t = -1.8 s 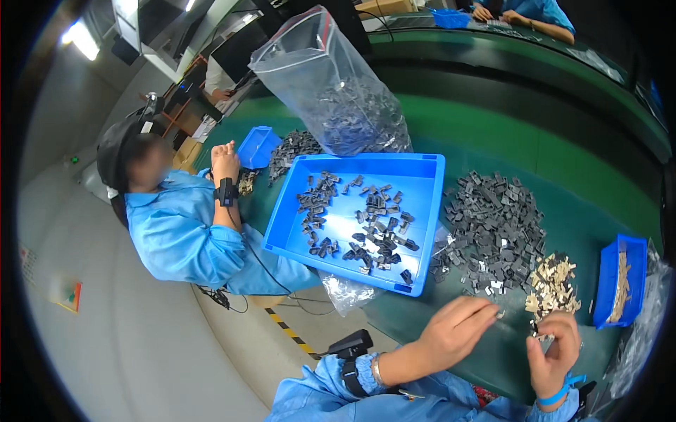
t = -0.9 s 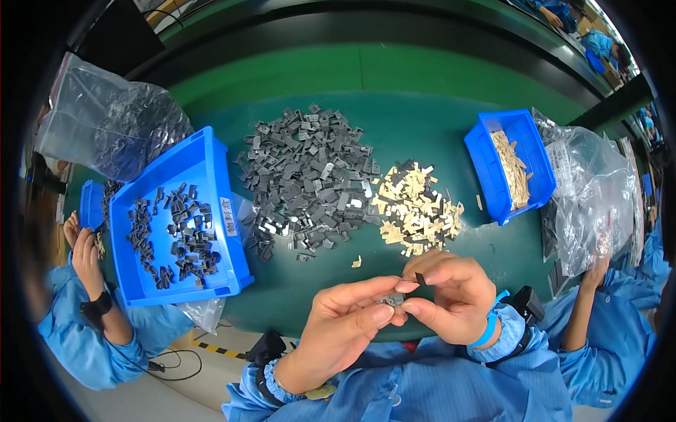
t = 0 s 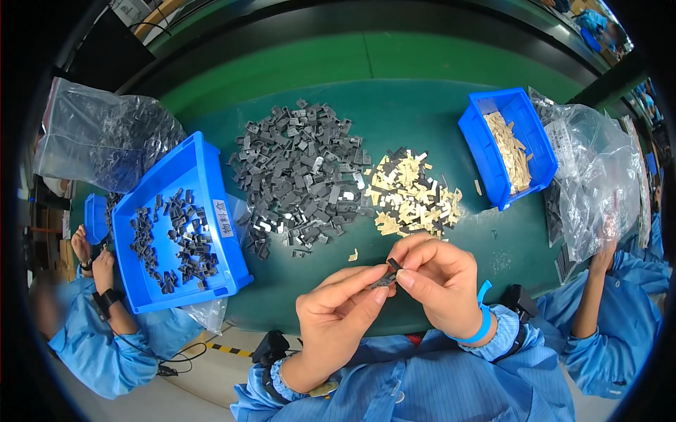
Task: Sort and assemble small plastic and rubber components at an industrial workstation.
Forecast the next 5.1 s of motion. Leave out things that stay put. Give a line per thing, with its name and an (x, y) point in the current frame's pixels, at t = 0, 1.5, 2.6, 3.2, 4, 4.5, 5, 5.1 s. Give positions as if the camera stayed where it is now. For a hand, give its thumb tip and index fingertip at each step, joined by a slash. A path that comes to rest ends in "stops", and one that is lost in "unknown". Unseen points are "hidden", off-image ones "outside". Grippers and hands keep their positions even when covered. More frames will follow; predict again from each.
gray plastic clip: (383, 282) (375, 286) (387, 293) (153, 277) hidden hidden hidden hidden
black adhesive strip: (393, 265) (384, 279) (389, 290) hidden hidden hidden hidden hidden
left hand: (381, 295)/(383, 266) (379, 295)/(374, 270) (368, 300)/(386, 281) (158, 287)/(141, 264) (381, 288)/(393, 272) (373, 297)/(391, 286) (385, 301)/(390, 294) (385, 301)/(392, 299)
right hand: (401, 278)/(405, 270) (390, 288)/(398, 278) (394, 297)/(401, 290) (415, 238)/(412, 225) (410, 246)/(400, 231) (396, 300)/(389, 284) (403, 295)/(397, 286) (410, 279)/(405, 275)

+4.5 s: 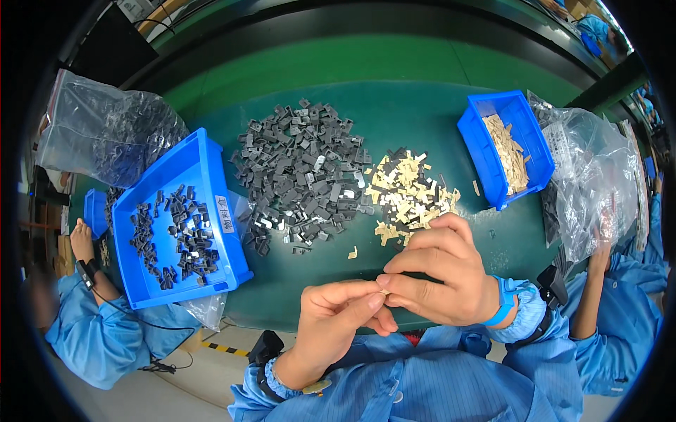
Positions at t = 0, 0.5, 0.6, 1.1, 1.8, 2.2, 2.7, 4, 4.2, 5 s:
black adhesive strip with tan backing: (384, 290) (387, 293) (390, 292) (376, 276) (377, 283) (342, 276) (331, 304) (389, 250) (388, 251) (390, 278)
gray plastic clip: hidden hidden hidden hidden hidden hidden hidden (304, 247) (302, 251) (393, 298)
tan backing paper: hidden hidden hidden (379, 282) (380, 284) (408, 259) hidden hidden hidden hidden
left hand: (372, 294)/(389, 283) (383, 298)/(388, 291) (384, 298)/(390, 296) (373, 289)/(381, 279) (371, 294)/(370, 277) (334, 286)/(343, 275) (335, 311)/(332, 307) (311, 252)/(293, 239) (302, 251)/(294, 241) (371, 307)/(390, 282)
right hand: (394, 297)/(387, 280) (401, 291)/(395, 283) (408, 275)/(403, 272) (389, 285)/(383, 279) (383, 289)/(374, 284) (431, 260)/(427, 255) (545, 157)/(546, 152) (407, 252)/(413, 247) (405, 254)/(411, 248) (391, 310)/(395, 274)

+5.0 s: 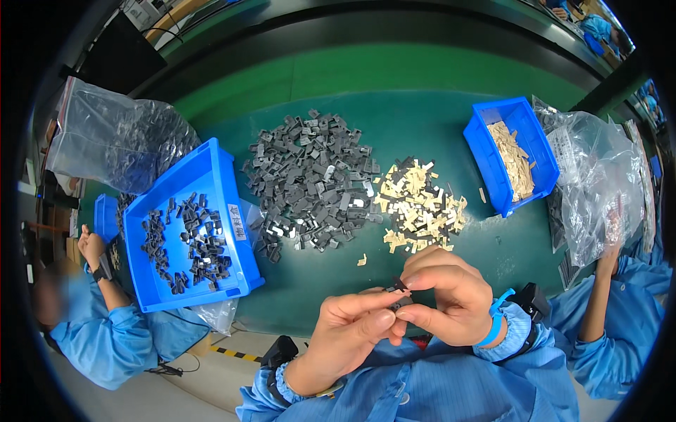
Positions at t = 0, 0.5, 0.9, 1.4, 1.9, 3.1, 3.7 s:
black adhesive strip with tan backing: (399, 285) (394, 281) (392, 282) (389, 284) (389, 286) (389, 283) (386, 277)
gray plastic clip: (401, 304) (387, 291) (386, 292) (385, 292) (384, 295) (385, 292) (386, 282)
left hand: (380, 313)/(399, 288) (382, 303)/(383, 278) stops
right hand: (399, 315)/(403, 281) (406, 288)/(406, 282) (399, 289)/(402, 284) (396, 294)/(400, 289) (393, 298)/(401, 292) (392, 295)/(402, 290) (390, 291)/(402, 284)

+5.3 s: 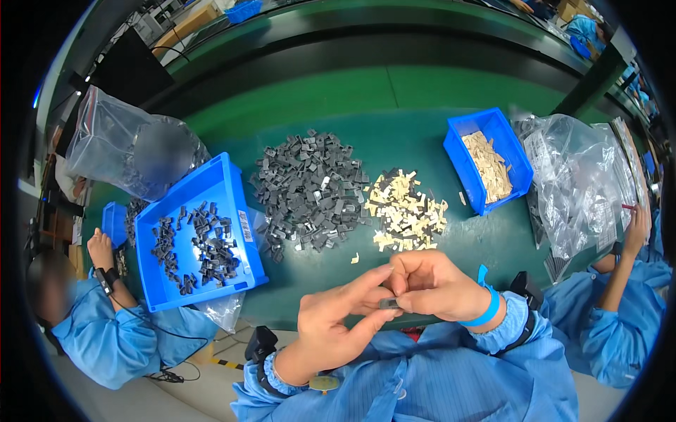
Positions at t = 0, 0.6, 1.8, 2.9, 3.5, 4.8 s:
black adhesive strip with tan backing: hidden hidden hidden (370, 262) (376, 277) (362, 291)
tan backing paper: hidden hidden hidden (370, 266) (377, 279) hidden
left hand: (388, 306)/(388, 269) (366, 302)/(379, 287) (336, 277)/(334, 256) (367, 276)/(377, 270) (368, 282)/(373, 271) (365, 298)/(366, 294)
right hand: (396, 299)/(396, 296) (383, 306)/(396, 288) (391, 227)/(393, 221) (401, 257)/(394, 256) (385, 282)/(384, 277) (496, 180)/(498, 173)

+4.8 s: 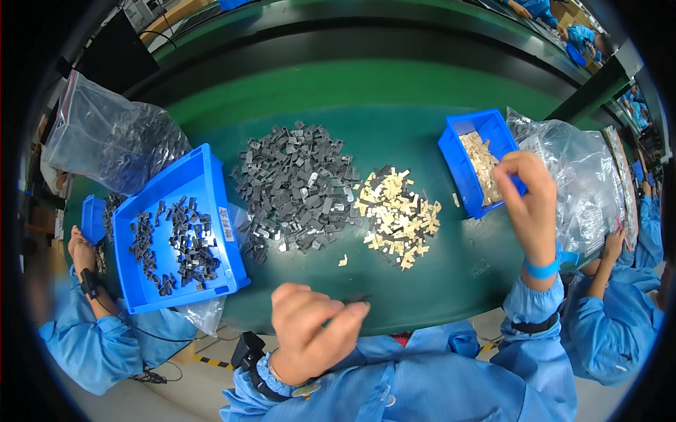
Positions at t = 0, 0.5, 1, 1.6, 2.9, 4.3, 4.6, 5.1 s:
black adhesive strip with tan backing: (356, 300) (383, 315) (384, 313) (391, 228) (373, 298) (379, 277) (379, 279) (375, 282)
gray plastic clip: hidden hidden hidden hidden (381, 306) (371, 293) stops
left hand: (358, 306)/(360, 304) (369, 324)/(384, 329) (367, 322)/(382, 323) (339, 242)/(333, 224) (368, 311)/(387, 293) (369, 305)/(371, 277) stops
right hand: (498, 185)/(500, 179) (393, 311)/(394, 303) (388, 310)/(393, 300) (402, 231)/(403, 231) (380, 307)/(385, 294) (381, 291)/(386, 284) (379, 293)/(386, 286) (374, 294)/(383, 290)

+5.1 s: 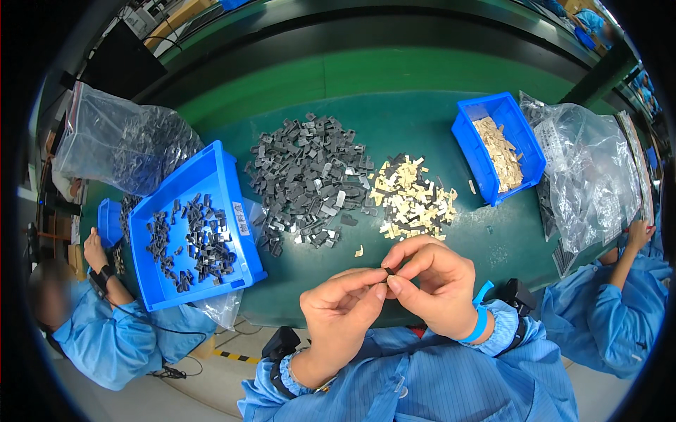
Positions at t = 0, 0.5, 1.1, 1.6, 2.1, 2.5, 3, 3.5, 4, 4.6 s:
black adhesive strip with tan backing: (390, 271) (393, 269) (391, 285) (391, 282) (394, 300) hidden hidden hidden hidden hidden
gray plastic clip: (387, 280) (383, 276) (389, 288) (390, 284) (393, 303) hidden hidden hidden hidden hidden
black adhesive strip with tan backing: hidden hidden hidden hidden hidden hidden (383, 247) (379, 268) (380, 276) (379, 276)
left hand: (382, 291)/(383, 270) (383, 287)/(383, 261) (382, 298)/(388, 269) (389, 294)/(394, 263) (363, 302)/(383, 290) (190, 253)/(176, 230) (376, 276)/(374, 251) (383, 282)/(390, 272) (380, 288)/(383, 281) (373, 278)/(375, 269)
right hand: (389, 284)/(398, 279) (398, 281)/(402, 271) (405, 282)/(401, 282) (398, 276)/(398, 280) (397, 298)/(412, 275) (397, 232)/(389, 223) (394, 245)/(394, 238) (393, 277)/(391, 263) (405, 262)/(402, 256) (391, 278)/(385, 273)

